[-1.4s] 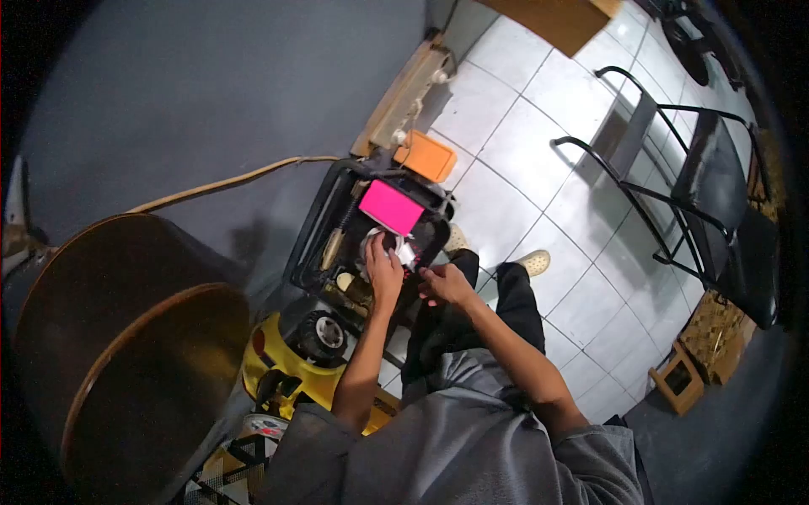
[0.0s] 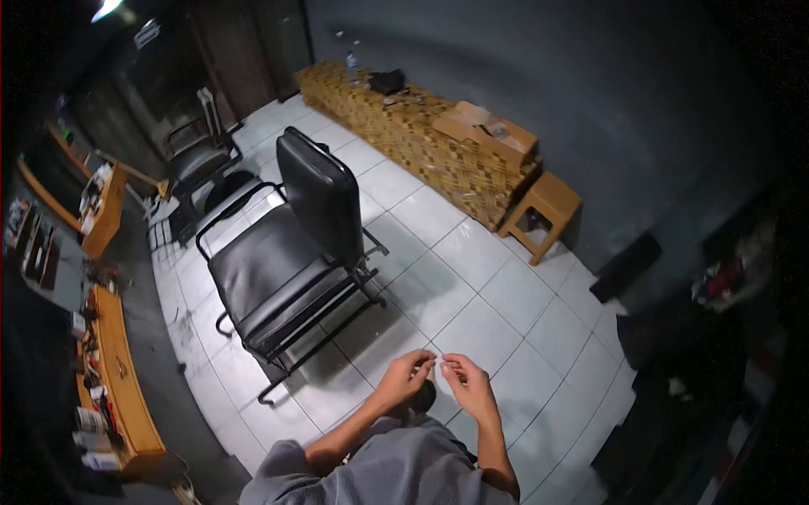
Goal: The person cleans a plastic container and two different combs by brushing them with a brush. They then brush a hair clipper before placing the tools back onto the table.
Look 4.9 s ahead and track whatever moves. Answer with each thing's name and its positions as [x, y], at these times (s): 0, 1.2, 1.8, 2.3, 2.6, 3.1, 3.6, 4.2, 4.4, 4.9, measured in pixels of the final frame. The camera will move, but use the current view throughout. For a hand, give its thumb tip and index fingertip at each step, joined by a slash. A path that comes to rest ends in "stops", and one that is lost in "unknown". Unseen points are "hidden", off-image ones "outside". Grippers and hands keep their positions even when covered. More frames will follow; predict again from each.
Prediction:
left hand: [431, 365]/[433, 357] [480, 131]/[478, 134] [383, 79]/[383, 82] [322, 81]/[321, 79] [294, 84]/[296, 81] [221, 119]/[230, 119] [164, 162]/[174, 157] [121, 207]/[122, 210] [107, 230]/[108, 232] [89, 250]/[90, 253]
right hand: [445, 366]/[445, 355] [489, 125]/[485, 128] [397, 82]/[394, 85] [337, 69]/[329, 70] [298, 76]/[296, 76] [222, 108]/[223, 108] [166, 153]/[173, 146] [113, 200]/[114, 205] [107, 223]/[108, 227] [96, 267]/[95, 270]

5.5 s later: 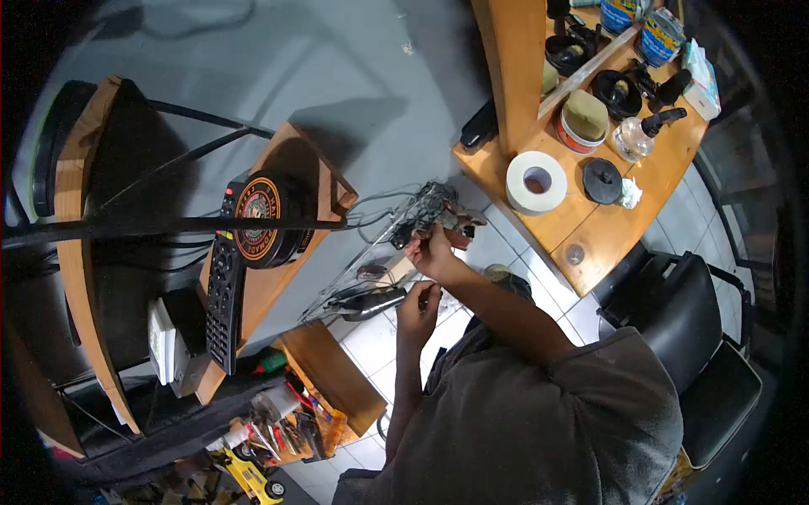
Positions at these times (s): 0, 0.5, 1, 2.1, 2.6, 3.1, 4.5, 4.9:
wooden-handled brush: [455, 237] [463, 257] [396, 301] [343, 381] [286, 379] [314, 395] [277, 375] [279, 376]
left hand: [438, 288]/[435, 284] [425, 307]/[427, 306] [403, 388]/[400, 378] [327, 459]/[325, 455] [301, 450]/[284, 443] [317, 452]/[301, 438] [283, 449]/[283, 448] [277, 447]/[265, 440]
right hand: [438, 223]/[418, 230] [440, 264]/[436, 275] [404, 369]/[413, 371] [331, 435]/[339, 426] [282, 434]/[278, 423] [290, 444]/[295, 442] [270, 428]/[272, 422] [269, 427]/[272, 422]

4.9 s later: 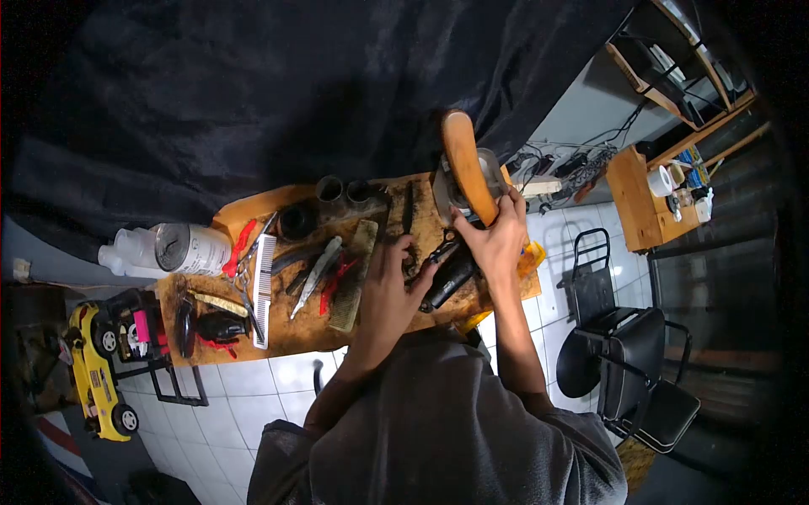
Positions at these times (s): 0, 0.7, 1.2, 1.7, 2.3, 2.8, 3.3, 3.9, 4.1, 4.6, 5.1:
wooden-handled brush: [468, 168] [470, 176] [381, 268] [391, 257] [403, 248] [409, 249] [397, 248] [410, 227] [412, 224] [419, 222] [471, 199]
gray square plastic container: [465, 187] [472, 189] [377, 272] [370, 286] [379, 285] [382, 284] [379, 286] [340, 282] [319, 282] [343, 269] [389, 254]
left hand: [431, 266]/[410, 239] [439, 279]/[409, 236] [400, 295]/[346, 250] [392, 311]/[324, 268] [398, 309]/[335, 266] [402, 311]/[341, 269] [403, 314]/[341, 264] [366, 305]/[296, 273] [357, 302]/[274, 278] [372, 304]/[318, 269] [415, 295]/[340, 246]
right hand: [456, 212]/[495, 198] [460, 218]/[492, 218] [379, 319]/[437, 238] [373, 322]/[395, 254] [392, 317]/[399, 266] [393, 319]/[401, 266] [393, 322]/[405, 260] [401, 290]/[436, 231] [406, 283]/[439, 233] [406, 274]/[449, 224] [424, 285]/[435, 230]

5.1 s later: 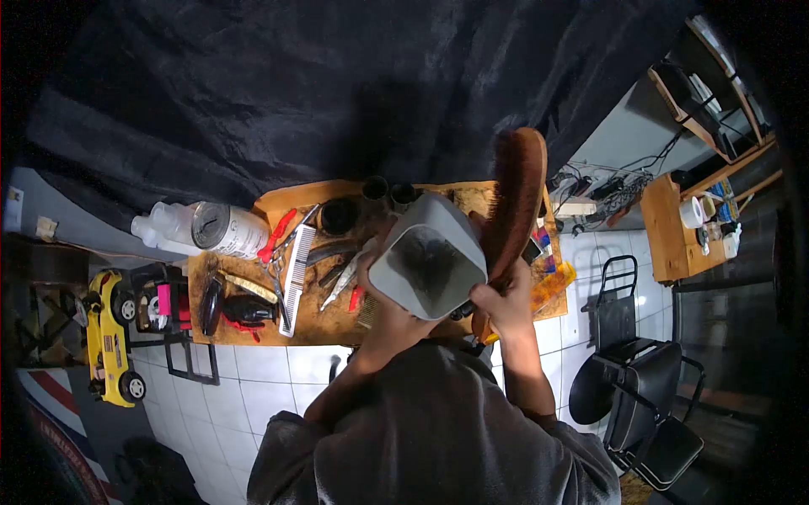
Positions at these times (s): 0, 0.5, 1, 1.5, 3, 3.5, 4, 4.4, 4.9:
wooden-handled brush: [513, 212] [482, 206] [505, 208] [484, 246] hidden hidden hidden hidden hidden
gray square plastic container: [427, 258] [381, 243] [372, 243] [371, 225] [403, 209] [393, 211] [411, 216] [425, 216] [431, 221]
left hand: [449, 301]/[382, 244] [328, 242]/[360, 222] [326, 247]/[359, 229] [309, 238]/[347, 208] [384, 218]/[344, 181] [372, 204]/[356, 186] [406, 215]/[368, 189] [418, 229]/[376, 176] [416, 240]/[382, 180]
right hand: [460, 291]/[475, 239] [471, 270]/[475, 226] [492, 250]/[487, 237] [498, 297]/[504, 272] [453, 259]/[458, 231] [459, 251]/[458, 215] [438, 270]/[440, 241] [446, 281]/[445, 257] [458, 284]/[455, 263]

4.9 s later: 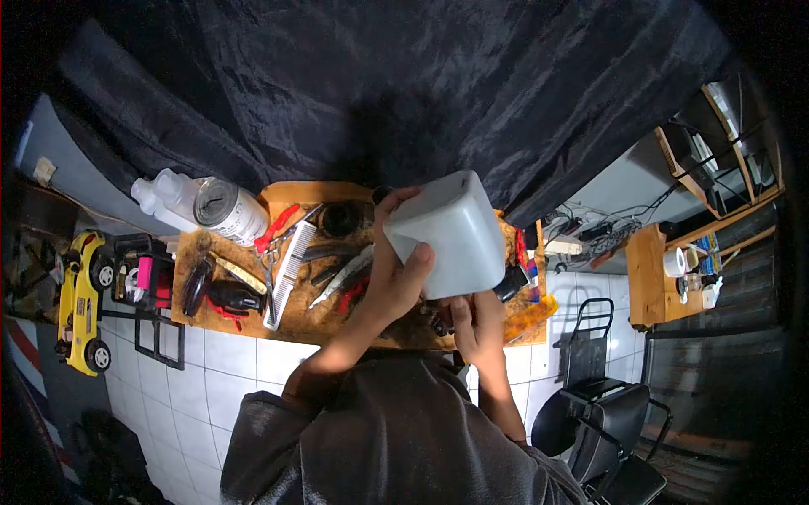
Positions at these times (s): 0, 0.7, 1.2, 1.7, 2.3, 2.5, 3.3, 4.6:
gray square plastic container: [446, 235] [444, 245] [434, 245] [443, 236] [453, 251] [451, 248] [460, 256] [451, 261]
left hand: [433, 250]/[404, 189] [414, 266]/[405, 200] [400, 264]/[388, 209] [433, 260]/[409, 213] [455, 281]/[412, 212] [453, 284]/[410, 205] [447, 282]/[416, 222] [439, 289]/[418, 220]
right hand: [455, 299]/[455, 279] [454, 306]/[445, 283] [451, 301]/[445, 277] [444, 298]/[445, 279] [451, 307]/[448, 289] [455, 315]/[447, 288] [454, 305]/[459, 290] [454, 320]/[451, 299]

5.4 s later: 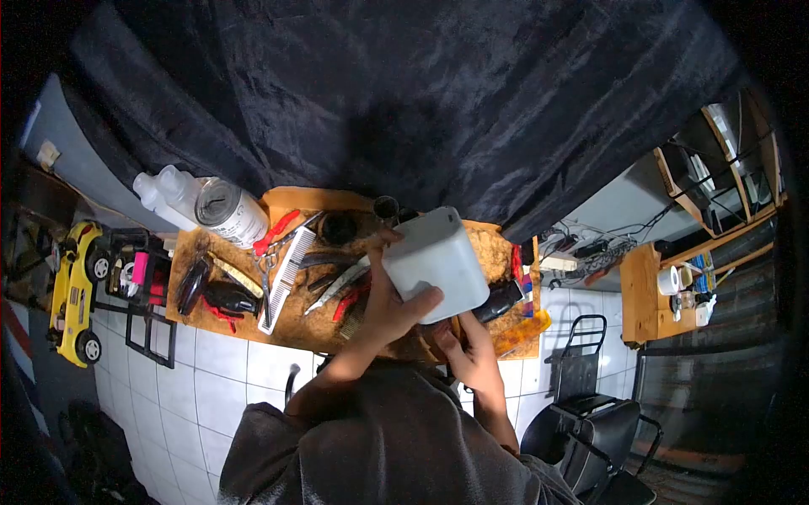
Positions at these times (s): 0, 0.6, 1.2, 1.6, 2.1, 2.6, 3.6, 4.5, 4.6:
wooden-handled brush: [441, 335] [456, 342] [435, 340] [459, 356] [444, 340] [476, 318] [498, 260] [509, 250] [509, 258]
gray square plastic container: [436, 264] [455, 264] [445, 264] [461, 266] [442, 263] [420, 251] [424, 290] [431, 263] [429, 263]
left hand: [440, 292]/[392, 233] [436, 285]/[420, 231] [440, 287]/[394, 232] [440, 289]/[418, 226] [447, 296]/[401, 226] [429, 309]/[365, 217] [425, 346]/[390, 247] [425, 314]/[373, 242] [423, 310]/[373, 242]
right hand: [439, 332]/[437, 309] [456, 327]/[454, 298] [435, 326]/[430, 308] [455, 327]/[456, 301] [445, 334]/[439, 308] [482, 325]/[462, 294] [506, 306]/[517, 269] [501, 300]/[524, 267] [495, 314]/[518, 278]

